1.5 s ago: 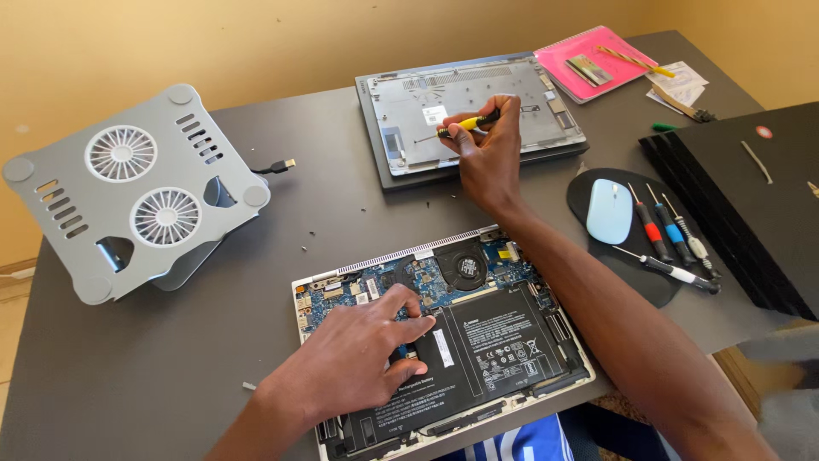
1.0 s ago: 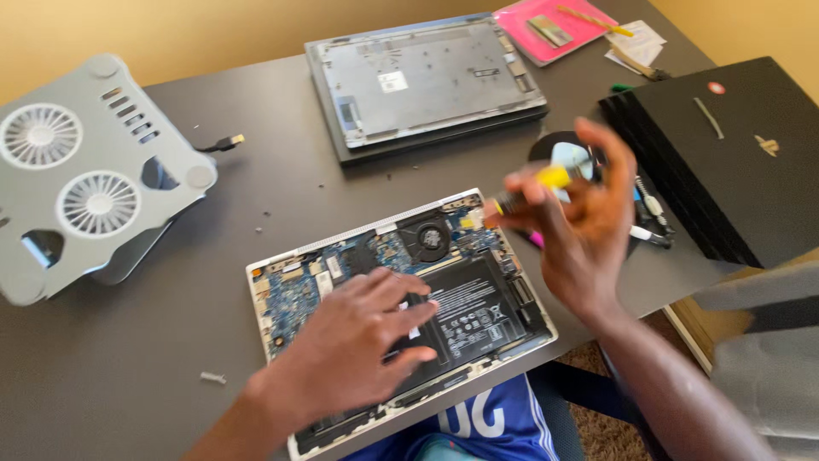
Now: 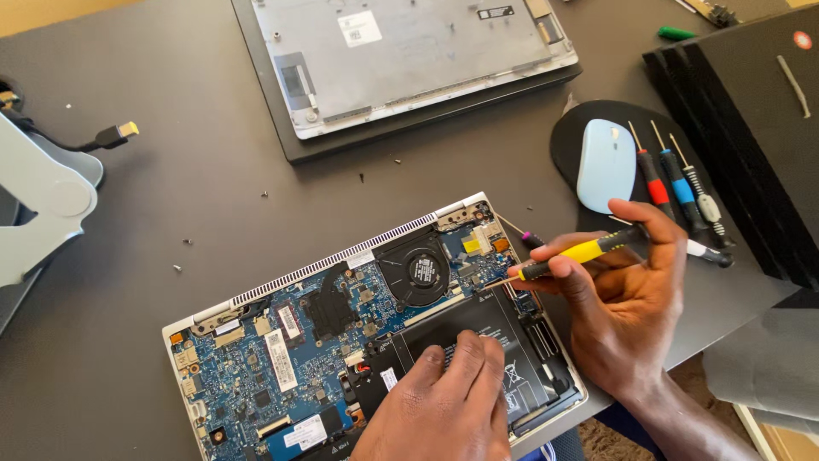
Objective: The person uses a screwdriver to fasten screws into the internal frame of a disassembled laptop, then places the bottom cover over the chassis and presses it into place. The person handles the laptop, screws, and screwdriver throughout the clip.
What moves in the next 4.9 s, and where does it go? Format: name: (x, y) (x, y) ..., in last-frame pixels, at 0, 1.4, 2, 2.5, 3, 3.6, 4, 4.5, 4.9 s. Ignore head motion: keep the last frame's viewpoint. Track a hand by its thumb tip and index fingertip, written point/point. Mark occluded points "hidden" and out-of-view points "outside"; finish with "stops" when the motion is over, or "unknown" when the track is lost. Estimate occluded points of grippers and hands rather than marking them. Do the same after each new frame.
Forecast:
yellow and black screwdriver: (580, 252) (579, 259) (572, 279) (532, 291) (507, 293) (515, 288) (533, 282) (513, 310) (513, 297)
left hand: (487, 411)/(485, 386) (489, 422)/(481, 383) (489, 425)/(480, 385) (478, 456)/(466, 410) outside/(455, 410) outside/(454, 411) (468, 460)/(461, 405) outside/(461, 389) outside/(461, 397)
right hand: (561, 262)/(611, 204) (565, 267)/(619, 210) (559, 282)/(615, 229) (512, 300)/(546, 251) (489, 305)/(503, 249) (506, 309)/(521, 243) (513, 293)/(529, 239) (482, 317)/(515, 272) (491, 310)/(507, 259)

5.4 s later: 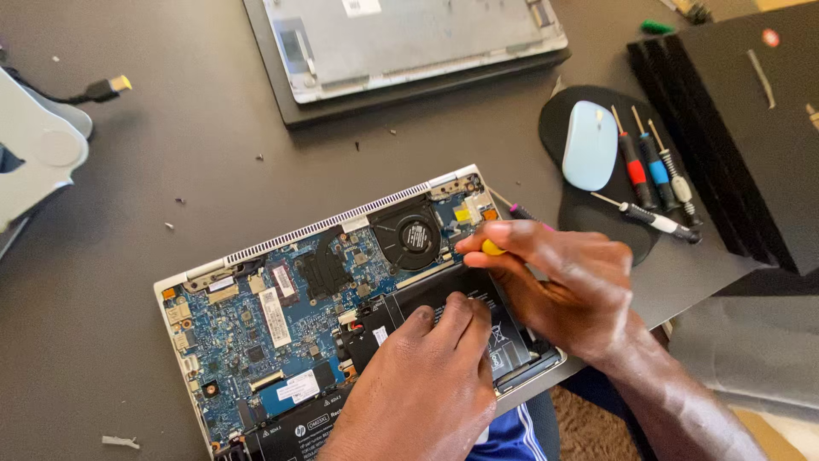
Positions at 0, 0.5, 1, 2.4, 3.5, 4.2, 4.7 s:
yellow and black screwdriver: (493, 247) (588, 284) (572, 373) (551, 414) (554, 407) hidden hidden
left hand: (475, 405)/(461, 361) (462, 441)/(474, 347) (463, 422)/(471, 378) (454, 430)/(460, 393) (456, 425)/(455, 395) (451, 429)/(448, 401) (452, 452)/(461, 391)
right hand: (478, 262)/(485, 226) (541, 291)/(633, 243) (546, 384)/(601, 335) (529, 426)/(557, 404) (543, 404)/(554, 377) (531, 449)/(530, 432) (608, 401)/(524, 372)

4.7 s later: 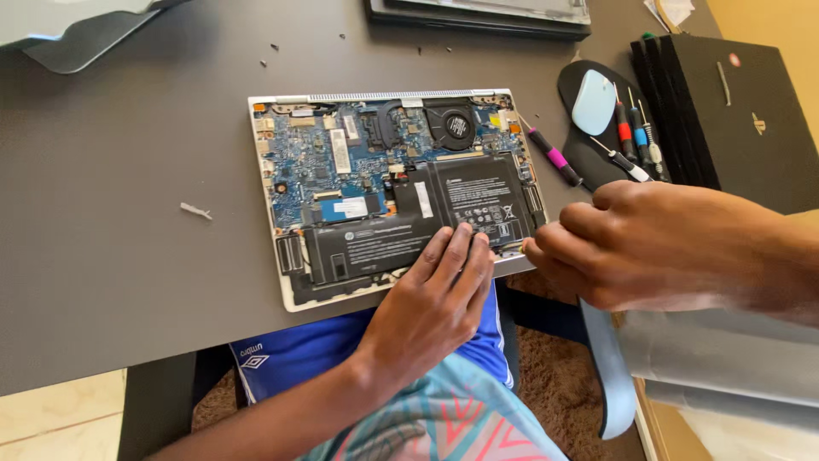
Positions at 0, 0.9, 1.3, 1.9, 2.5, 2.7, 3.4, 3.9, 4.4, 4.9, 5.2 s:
yellow and black screwdriver: hidden (580, 247) (576, 254) (570, 265) (553, 262) (548, 264) (560, 261) (545, 258) (542, 260) (545, 259) (563, 270)
left hand: (469, 298)/(485, 246) (469, 303)/(477, 243) (474, 308)/(474, 250) (478, 302)/(480, 244) (478, 304)/(483, 243) (481, 310)/(486, 245) (475, 308)/(483, 246) (477, 303)/(482, 242) (485, 304)/(478, 266) stops
right hand: (598, 262)/(535, 239) (606, 273)/(618, 240) (601, 267)/(578, 240) (571, 288)/(583, 262) (583, 268)/(612, 282) (561, 294)/(555, 258) (544, 278)/(560, 254) (574, 283)/(546, 236) (580, 283)/(545, 246) (559, 268)/(603, 282) (614, 292)/(587, 253)

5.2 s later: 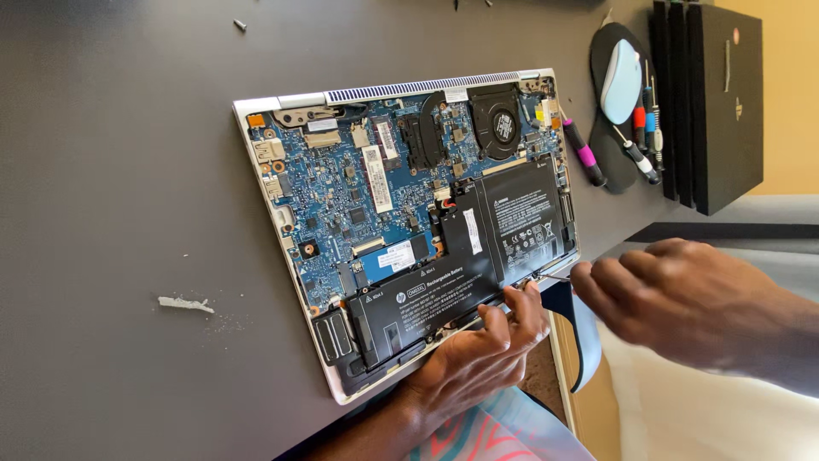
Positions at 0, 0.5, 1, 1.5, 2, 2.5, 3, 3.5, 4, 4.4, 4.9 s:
yellow and black screwdriver: (568, 279) (562, 274) (558, 269) (581, 276) (612, 285) (655, 298) (631, 271) (634, 282) (631, 272) (633, 272) (623, 274)
left hand: (505, 319)/(512, 282) (505, 318)/(508, 280) (508, 315)/(517, 273) (527, 339)/(541, 294) (566, 293)/(570, 271) (556, 291)/(554, 265) (508, 311)/(527, 277) (508, 314)/(520, 274) stops
right hand: (620, 308)/(594, 266) (582, 290)/(617, 285) (584, 290)/(611, 284) (592, 260)/(588, 226) (662, 241)/(625, 238) (627, 299)/(691, 266) (606, 273)/(657, 256) (597, 283)/(662, 264) (596, 274)/(662, 250) (605, 268)/(670, 246) (595, 274)/(649, 259)

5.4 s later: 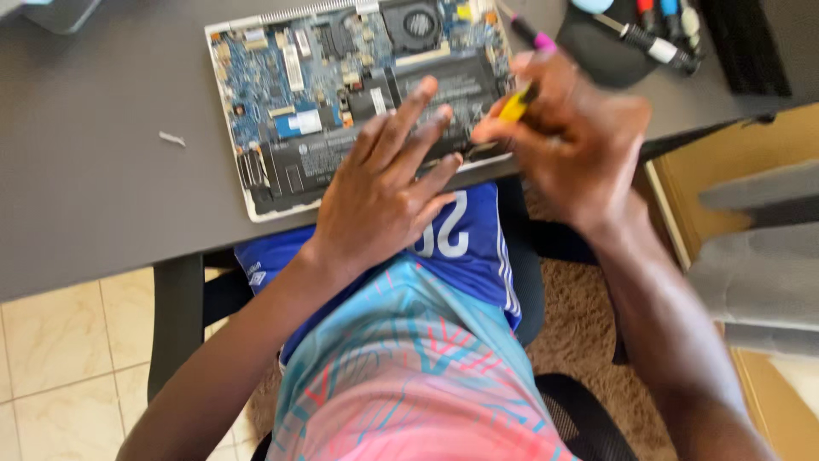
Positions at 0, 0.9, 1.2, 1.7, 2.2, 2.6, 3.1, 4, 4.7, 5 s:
yellow and black screwdriver: (514, 108) outside outside outside outside outside outside outside (376, 16) (374, 11)
left hand: (451, 207)/(454, 162) (505, 181)/(466, 100) (505, 185)/(471, 114) (506, 186)/(473, 112) (505, 191)/(474, 111) (505, 193)/(473, 111) (495, 151)/(471, 118) (501, 200)/(466, 117) (485, 210)/(444, 134) (483, 211)/(444, 134)
right hand: (472, 126)/(510, 95) (501, 11)/outside (503, 10)/outside (488, 10)/outside outside (461, 19)/outside (478, 32)/outside (476, 13)/outside (376, 62)/outside (373, 59)/outside

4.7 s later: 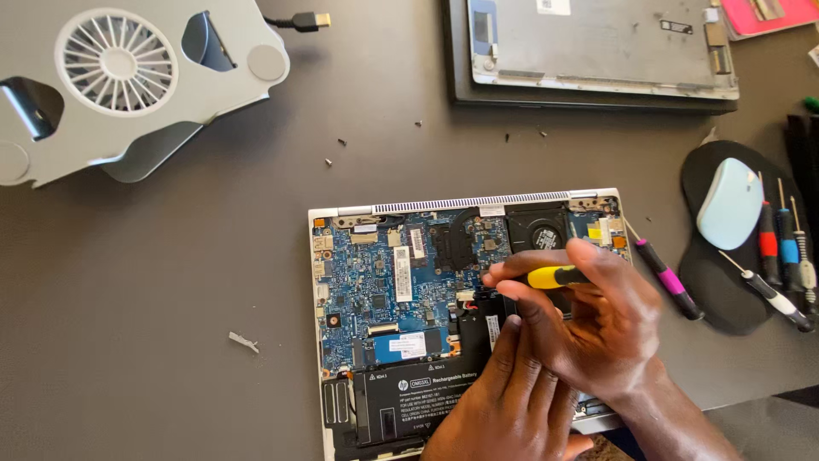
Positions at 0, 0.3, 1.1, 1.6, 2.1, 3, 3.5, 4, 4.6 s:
yellow and black screwdriver: (546, 278) (549, 280) (518, 303) (524, 297) (511, 354) (481, 357) (481, 363) (484, 385) (466, 375)
left hand: (590, 458)/(555, 354) (587, 458)/(554, 354) (582, 421)/(557, 350) (586, 433)/(550, 348) (581, 436)/(555, 374) (561, 425)/(566, 355) (566, 424)/(568, 363) (562, 423)/(569, 350) (558, 405)/(561, 347)
right hand: (515, 293)/(575, 231) (517, 296)/(583, 238) (500, 324)/(504, 284) (493, 314)/(528, 269) (491, 357)/(538, 321) (473, 361)/(474, 338) (474, 368)/(490, 349) (458, 401)/(490, 353) (445, 392)/(466, 344)

